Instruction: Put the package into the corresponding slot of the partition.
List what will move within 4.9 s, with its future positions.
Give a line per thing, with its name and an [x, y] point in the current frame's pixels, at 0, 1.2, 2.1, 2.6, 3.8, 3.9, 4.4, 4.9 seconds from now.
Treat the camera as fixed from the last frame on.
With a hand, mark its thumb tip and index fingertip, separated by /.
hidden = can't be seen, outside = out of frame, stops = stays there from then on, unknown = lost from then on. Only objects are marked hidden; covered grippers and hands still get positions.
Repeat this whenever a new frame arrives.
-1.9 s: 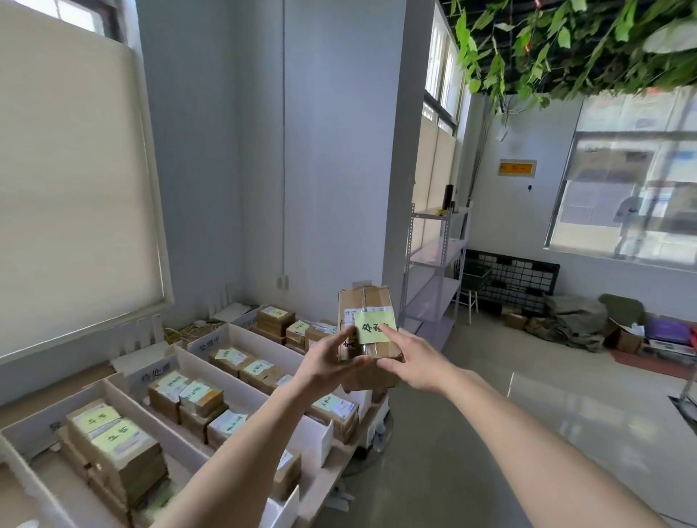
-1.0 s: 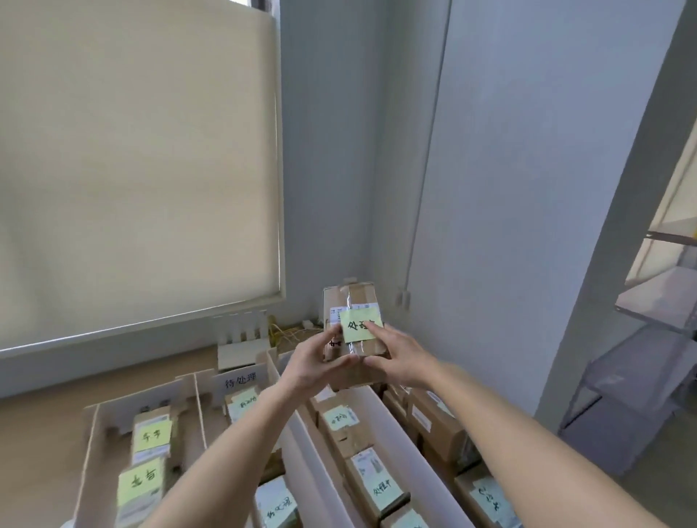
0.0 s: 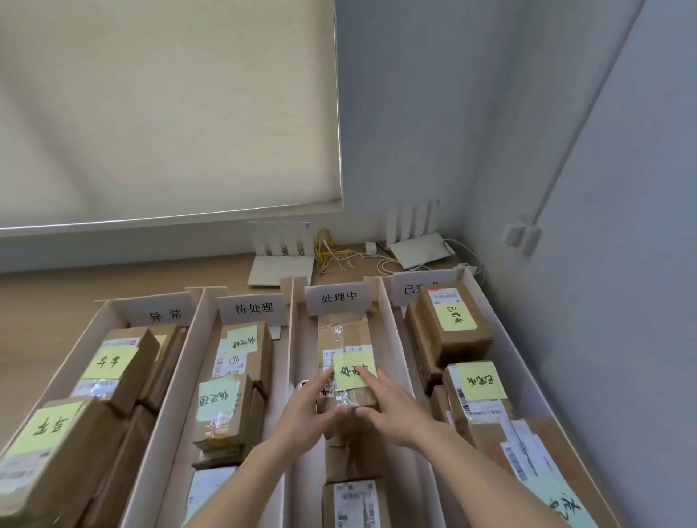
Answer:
left hand: [351, 406]/[334, 365] [129, 429]/[112, 361] unknown
right hand: [355, 408]/[358, 361] [163, 435]/[179, 357] unknown

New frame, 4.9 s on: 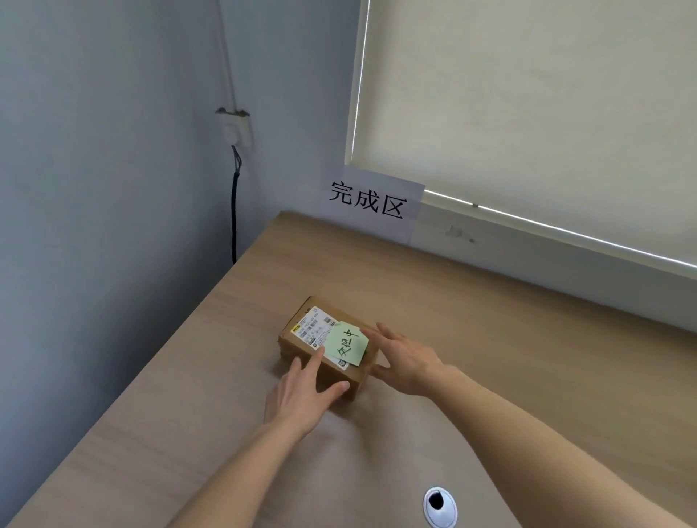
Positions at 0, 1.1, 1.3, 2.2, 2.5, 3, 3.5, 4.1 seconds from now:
cardboard package with white label and mint-green note: [329, 343] [326, 355] [330, 359] hidden hidden hidden hidden hidden
left hand: [348, 378]/[319, 339] [335, 403]/[315, 353] [337, 410]/[318, 359] unknown
right hand: [365, 365]/[362, 323] [349, 394]/[348, 350] [355, 401]/[352, 355] unknown

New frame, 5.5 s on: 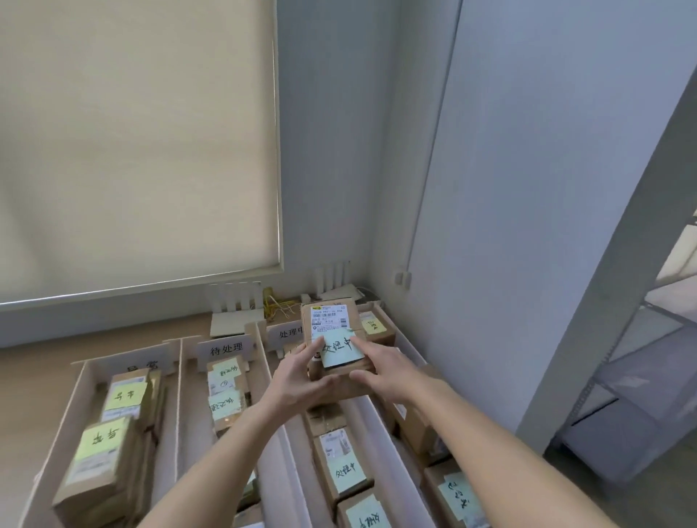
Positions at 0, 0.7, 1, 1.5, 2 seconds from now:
cardboard package with white label and mint-green note: [335, 343] [344, 414] [340, 420] [337, 414] [337, 414]
left hand: [339, 376]/[320, 336] [352, 445]/[331, 413] [349, 449]/[329, 419] [345, 442]/[327, 414] [341, 446]/[322, 416]
right hand: [354, 373]/[353, 332] [361, 441]/[354, 408] [358, 447]/[351, 416] [353, 440]/[347, 409] [352, 442]/[349, 408]

